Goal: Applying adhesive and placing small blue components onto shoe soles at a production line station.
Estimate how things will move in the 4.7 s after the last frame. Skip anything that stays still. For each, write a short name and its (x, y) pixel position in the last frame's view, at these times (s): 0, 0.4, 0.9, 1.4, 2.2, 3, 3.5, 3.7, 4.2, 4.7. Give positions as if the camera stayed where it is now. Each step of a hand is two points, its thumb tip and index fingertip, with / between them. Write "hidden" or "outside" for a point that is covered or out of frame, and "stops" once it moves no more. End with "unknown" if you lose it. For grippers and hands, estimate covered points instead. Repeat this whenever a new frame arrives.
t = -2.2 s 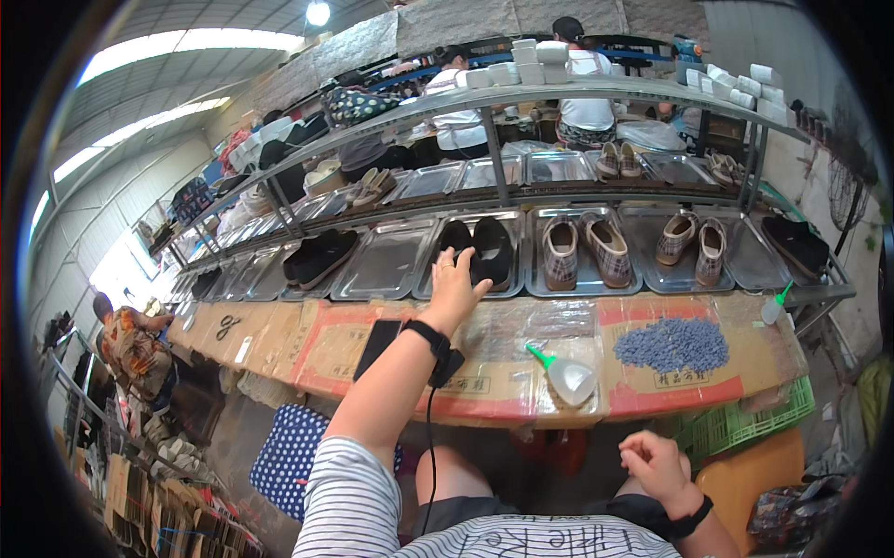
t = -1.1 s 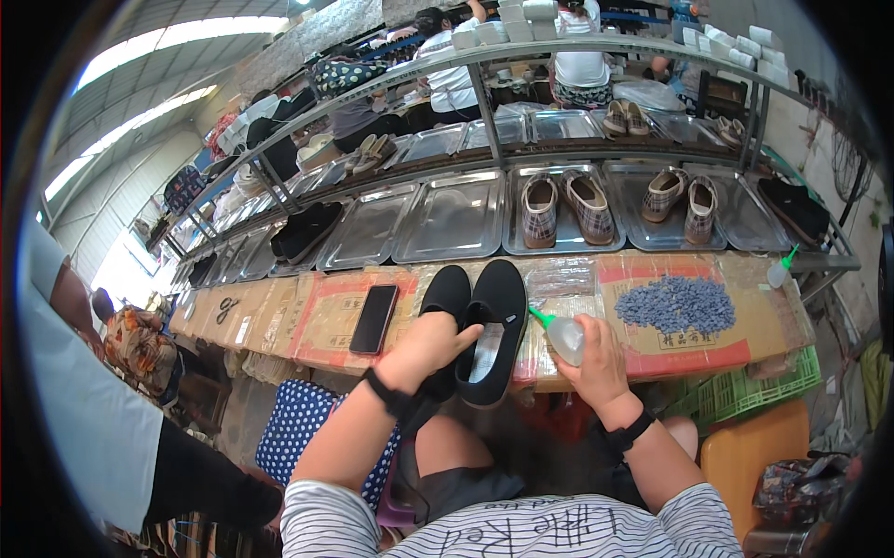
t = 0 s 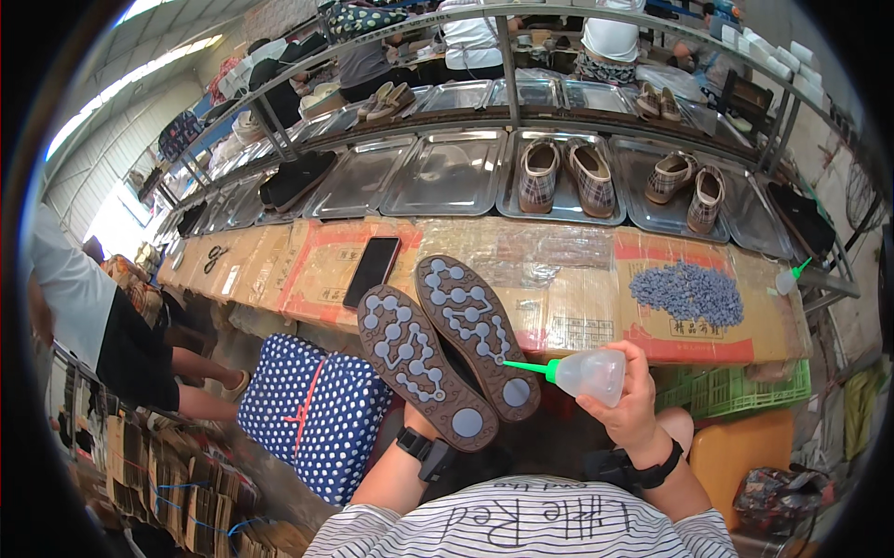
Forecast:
glue bottle with green nozzle: (587, 374) (584, 373) (577, 382) (550, 386) (499, 396) (583, 293) stops
small blue sole piece: hidden hidden hidden hidden hidden hidden hidden (528, 349) (500, 353) (505, 354)
right hand: (573, 397)/(608, 346) (568, 393)/(602, 345) (561, 403)/(595, 353) (543, 409)/(565, 351) (498, 418)/(507, 359) (656, 315)/(659, 313) (623, 323)/(625, 318) (533, 354)/(531, 346) (505, 355)/(505, 350) (524, 378)/(507, 356)

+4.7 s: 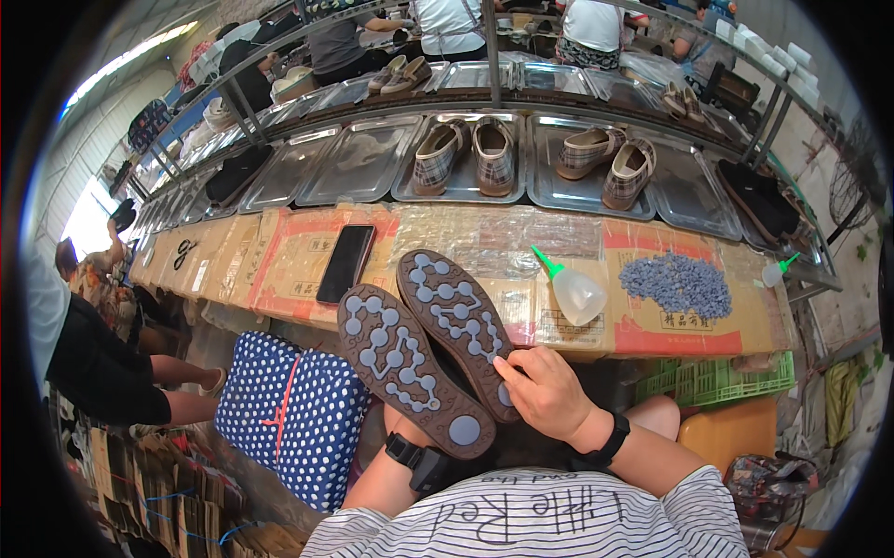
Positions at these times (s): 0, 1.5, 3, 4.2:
pair of black slip-on shoes: hidden hidden (446, 338) (629, 159)
right hand: (515, 383)/(499, 363) (666, 306)/(670, 307) (466, 417)/(448, 405) (712, 385)/(714, 371)

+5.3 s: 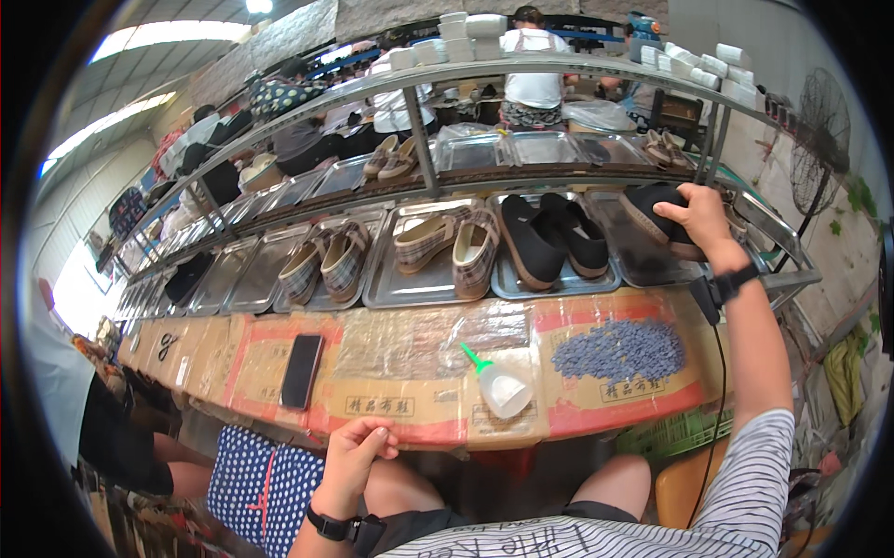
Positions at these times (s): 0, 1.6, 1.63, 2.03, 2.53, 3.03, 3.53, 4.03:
pair of black slip-on shoes: (665, 218) (355, 455) stops
glue bottle with green nozzle: (501, 388) (512, 404) (507, 415) (476, 467) (474, 469) (468, 463) (426, 503) (414, 505)
left hand: (381, 429)/(388, 425) (350, 465)/(375, 445) (350, 464)/(375, 445) (359, 465)/(383, 447) (371, 466)/(395, 451) (377, 468)/(401, 454) stops
right hand: (655, 212)/(676, 208) (505, 426)/(525, 381) (502, 439)/(522, 391) (468, 489)/(487, 437) (469, 489)/(486, 442) (465, 483)/(475, 436) (429, 527)/(432, 470) (418, 527)/(417, 472)

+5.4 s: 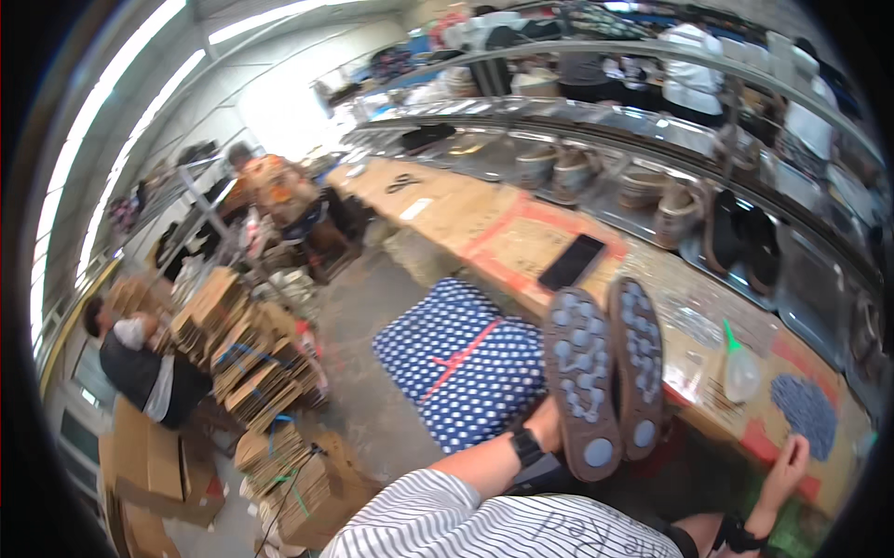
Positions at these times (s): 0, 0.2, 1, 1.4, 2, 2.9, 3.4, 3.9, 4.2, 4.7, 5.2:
pair of black slip-on shoes: (603, 374) (623, 345) (689, 211) stops
right hand: (791, 445)/(790, 444) (783, 439)/(784, 440) (772, 407)/(778, 406) (707, 409)/(710, 403) (645, 399)/(649, 393) (652, 413)/(649, 392) (659, 423)/(651, 396) (677, 427)/(673, 411) (786, 435)/(788, 435) (782, 419)/(784, 419) (605, 414)/(605, 411)

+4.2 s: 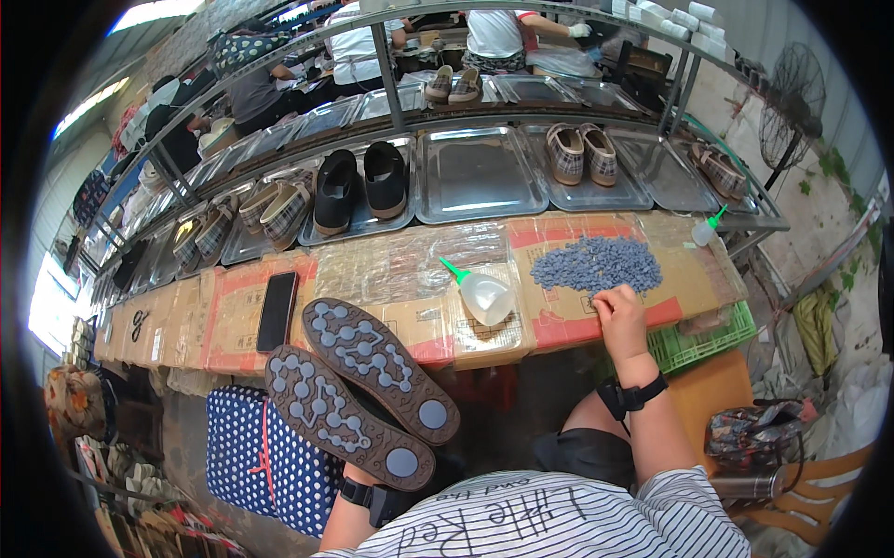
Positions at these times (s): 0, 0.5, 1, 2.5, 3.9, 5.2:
pair of black slip-on shoes: hidden hidden (365, 383) (359, 368) (420, 183) (420, 183)
right hand: (595, 301)/(597, 300) (575, 296)/(576, 294) (385, 431)/(382, 428) (588, 312)/(578, 301) (591, 317)/(590, 321) (585, 320)/(586, 321)

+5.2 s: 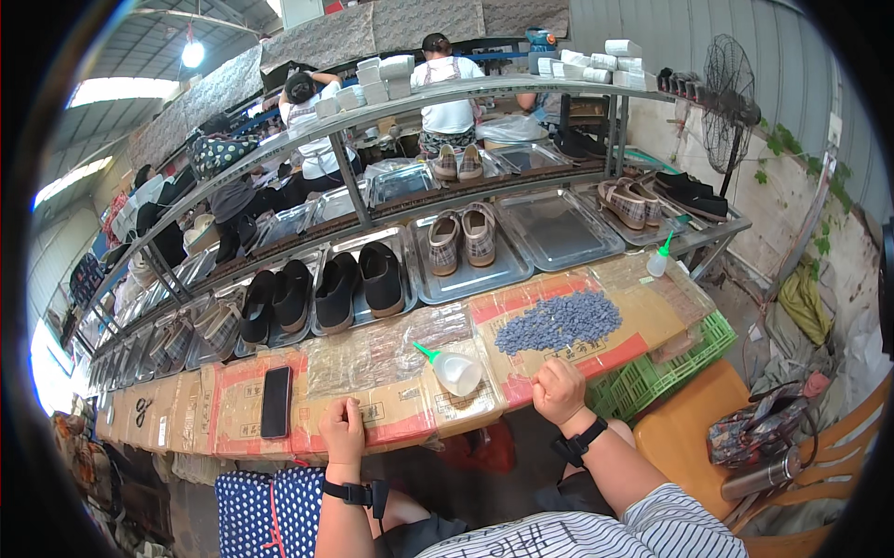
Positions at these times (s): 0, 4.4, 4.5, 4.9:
right hand: (541, 380)/(541, 381) (554, 368)/(555, 366) stops

